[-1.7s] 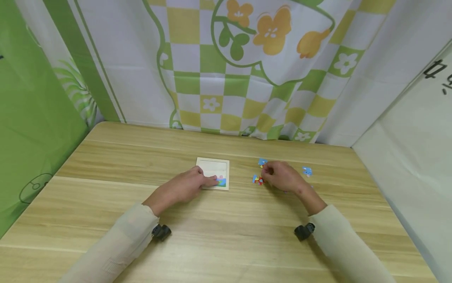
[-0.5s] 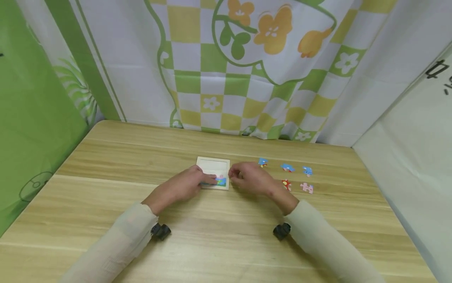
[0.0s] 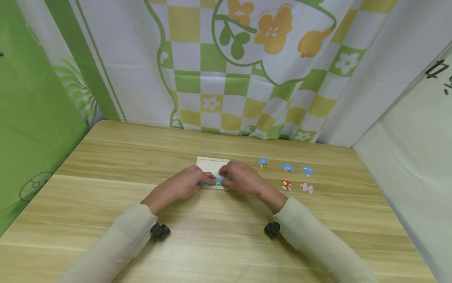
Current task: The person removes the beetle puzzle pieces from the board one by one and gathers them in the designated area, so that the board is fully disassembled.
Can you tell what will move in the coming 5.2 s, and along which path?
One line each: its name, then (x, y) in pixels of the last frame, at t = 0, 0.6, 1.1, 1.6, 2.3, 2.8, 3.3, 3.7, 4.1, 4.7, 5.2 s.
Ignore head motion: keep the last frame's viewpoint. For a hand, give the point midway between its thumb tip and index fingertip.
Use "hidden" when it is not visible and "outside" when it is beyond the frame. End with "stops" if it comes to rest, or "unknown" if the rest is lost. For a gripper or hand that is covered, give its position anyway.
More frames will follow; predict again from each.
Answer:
blue and green corner puzzle piece: (220, 182) (220, 181) (220, 181) (220, 181) (223, 180) (238, 178) (262, 184) (279, 197) (296, 208) (306, 210) (307, 210)
right hand: (224, 178) (224, 179) (224, 178) (225, 179) (227, 171) (243, 170) (267, 176) (282, 188) (299, 199) (308, 201) (308, 201)

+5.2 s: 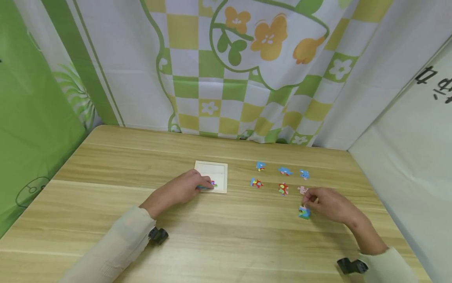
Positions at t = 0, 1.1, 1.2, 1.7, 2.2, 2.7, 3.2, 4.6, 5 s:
left hand: (209, 189) (208, 189) (205, 191) (205, 189) (205, 190) (201, 184) (199, 187) stops
right hand: (305, 204) (282, 199) (277, 198) (248, 193) (227, 186) (221, 183) (216, 183) (213, 186) (213, 186)

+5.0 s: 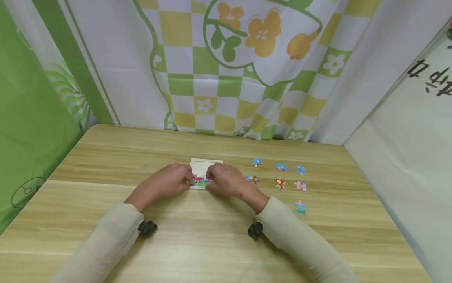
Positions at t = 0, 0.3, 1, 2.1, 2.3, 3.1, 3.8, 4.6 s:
green and purple edge puzzle piece: (203, 182) (204, 182) (203, 181) (240, 187) (253, 189) (272, 200) stops
right hand: (210, 183) (211, 182) (212, 176) (250, 181) (261, 183) (280, 194) (282, 196) (258, 189)

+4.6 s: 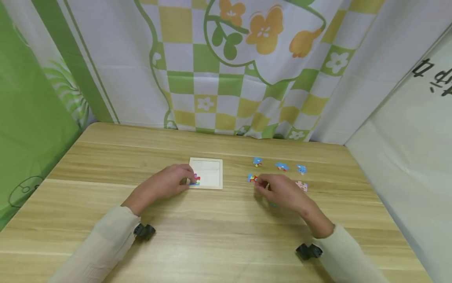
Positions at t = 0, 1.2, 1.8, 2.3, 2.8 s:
right hand: (259, 189) (212, 181) (204, 181) (203, 180) (204, 176)

